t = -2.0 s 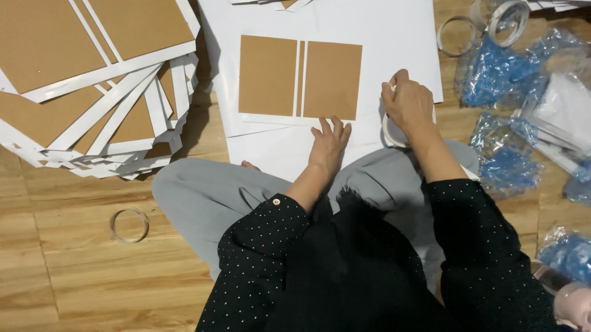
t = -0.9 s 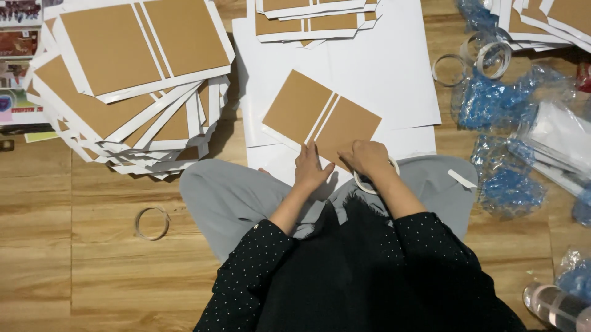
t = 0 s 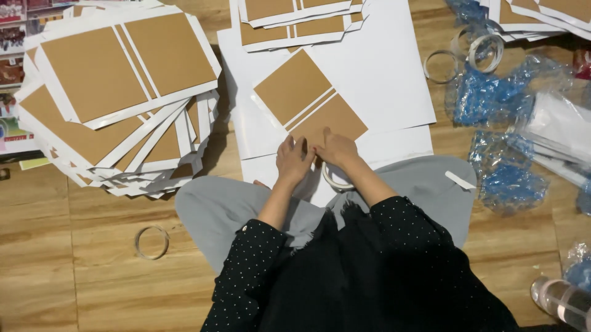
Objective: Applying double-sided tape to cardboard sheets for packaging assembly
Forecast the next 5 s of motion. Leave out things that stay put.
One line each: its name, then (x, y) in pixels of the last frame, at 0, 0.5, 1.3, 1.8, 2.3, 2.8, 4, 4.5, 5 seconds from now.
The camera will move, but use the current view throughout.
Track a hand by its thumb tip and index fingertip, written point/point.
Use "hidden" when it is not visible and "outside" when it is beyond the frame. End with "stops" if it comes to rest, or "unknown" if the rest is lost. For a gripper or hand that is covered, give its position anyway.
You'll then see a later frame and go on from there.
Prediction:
brown cardboard cover with white border: (310, 108) (309, 98) (306, 95) (305, 97) (311, 95) (307, 99) stops
white double-sided tape roll: (340, 172) (373, 167) (354, 177) (359, 172) (366, 149) (346, 154) (346, 164) (358, 166) (351, 168)
left hand: (314, 148)/(302, 139) (309, 145)/(294, 125) (320, 121)/(308, 105) (308, 133)/(309, 118) (301, 160)/(307, 143) (320, 153)/(314, 153) (313, 152)/(309, 156) (300, 155)/(297, 151) (312, 161)/(311, 155)
right hand: (314, 146)/(326, 130) (351, 133)/(364, 120) (321, 149)/(310, 126) (328, 153)/(323, 137) (358, 140)/(352, 133) (331, 151)/(326, 143) (327, 149)/(327, 145) (341, 151)/(343, 147) (329, 156)/(331, 152)

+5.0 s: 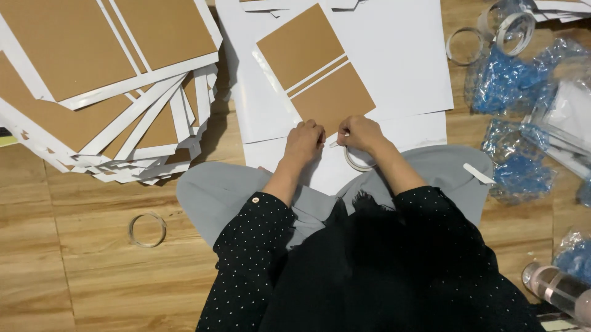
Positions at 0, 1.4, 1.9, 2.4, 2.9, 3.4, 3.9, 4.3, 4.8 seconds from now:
white double-sided tape roll: (362, 155) (364, 151) (363, 151) (363, 152) (362, 152) (365, 150) (386, 134) (399, 126) (397, 132)
right hand: (339, 142)/(340, 137) (339, 139)/(341, 137) (339, 140)/(341, 138) (340, 140)/(342, 139) (339, 138)/(341, 138) (342, 138)/(345, 138) (359, 128)/(364, 121) (376, 118)/(380, 115) (378, 118)/(379, 117)

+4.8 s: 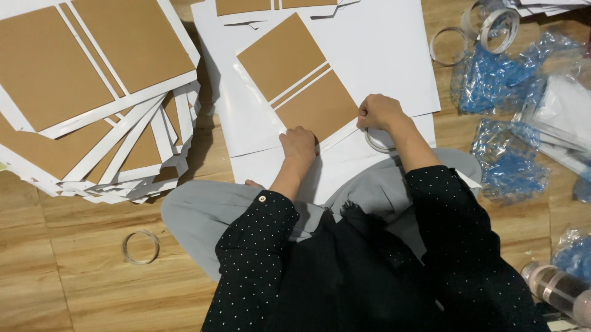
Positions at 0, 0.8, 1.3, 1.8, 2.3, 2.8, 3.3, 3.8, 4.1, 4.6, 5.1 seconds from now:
brown cardboard cover with white border: (299, 86) (299, 85) (299, 85) (297, 85) (289, 89) stops
white double-sided tape roll: (382, 137) (381, 136) (382, 135) (382, 135) (366, 151) (374, 130) (362, 152) (368, 155) (367, 154) (369, 153) (374, 149)
left hand: (302, 148)/(305, 141) (301, 149)/(304, 141) (302, 149)/(305, 140) (305, 151)/(308, 137) (333, 160)/(337, 140) (331, 163)/(336, 141) (310, 156)/(305, 139) (325, 168)/(337, 148) (325, 162)/(338, 144) (329, 162)/(341, 142) (331, 158)/(340, 141)
right hand: (363, 125)/(363, 123) (364, 123)/(362, 123) (362, 122)/(362, 121) (359, 119)/(361, 121) (340, 138)/(347, 132) (350, 87)/(365, 85) (334, 115)/(350, 99) (351, 139)/(352, 134) (348, 140)/(349, 135) (351, 141)/(352, 137) (349, 136)/(359, 127)

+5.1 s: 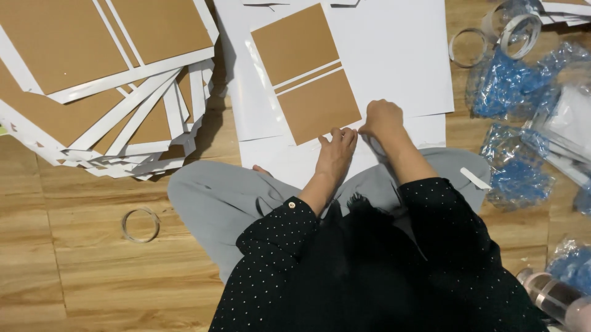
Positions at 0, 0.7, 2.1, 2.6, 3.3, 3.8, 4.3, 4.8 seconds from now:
brown cardboard cover with white border: (307, 77) (304, 76) (306, 76) (310, 81) (337, 87) (337, 71) (335, 72) (328, 69)
white double-sided tape roll: (384, 144) (382, 143) (398, 119) (380, 160) (398, 159) (392, 156) (364, 141) (350, 155)
left hand: (341, 150)/(353, 133) (339, 145)/(347, 132) (342, 150)/(352, 126) (310, 134)/(278, 123) (306, 122)/(300, 104) (332, 98)/(329, 77) (349, 123)/(347, 121) (269, 122)/(257, 102)
right hand: (361, 130)/(371, 121) (360, 129)/(363, 125) (387, 68)/(398, 66) (341, 133)/(359, 110) (377, 126)/(379, 112) (415, 106)/(396, 93) (359, 125)/(356, 118) (336, 133)/(336, 132)

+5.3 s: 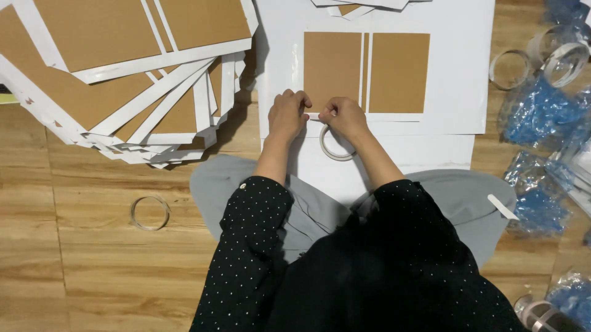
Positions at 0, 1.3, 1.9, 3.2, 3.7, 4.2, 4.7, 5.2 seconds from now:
white double-sided tape roll: (339, 142) (335, 145) (380, 136) (434, 142) stops
left hand: (305, 117)/(307, 106) (308, 116)/(307, 108) (310, 116)/(308, 108) (310, 117)/(308, 107) (310, 117)/(308, 107) (357, 123)/(364, 108) (325, 143)/(307, 118) (392, 137)/(407, 119)
right hand: (322, 118)/(325, 115) (323, 118)/(326, 116) (351, 120)/(367, 116) (420, 120)/(424, 119) (422, 120)/(425, 120) (425, 115)/(426, 114) (422, 116)/(423, 114) (422, 116)/(422, 117)

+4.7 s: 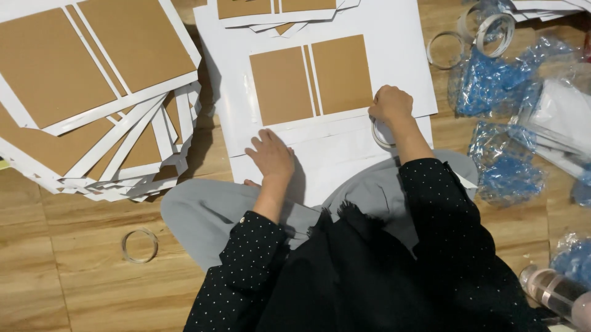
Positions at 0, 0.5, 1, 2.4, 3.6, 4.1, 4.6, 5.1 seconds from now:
brown cardboard cover with white border: (311, 80) (311, 78) (311, 75) (308, 97) (297, 90) (294, 89) stops
white double-sided tape roll: (388, 131) (390, 130) (392, 124) (376, 157) (376, 155) (343, 163) (336, 166) (335, 163)
left hand: (288, 152)/(266, 132) (350, 134)/(360, 115) (355, 142)/(363, 112) (274, 134)/(246, 133) (301, 132)/(301, 119) (319, 145)/(316, 141) (296, 152)/(295, 147) (298, 152)/(296, 147)
right hand: (375, 109)/(376, 108) (374, 110)/(376, 111) (372, 106)/(375, 108) (338, 138)/(358, 118) (355, 146)/(356, 128) (325, 142)/(326, 143) (312, 152)/(316, 149) (309, 146)/(314, 146)

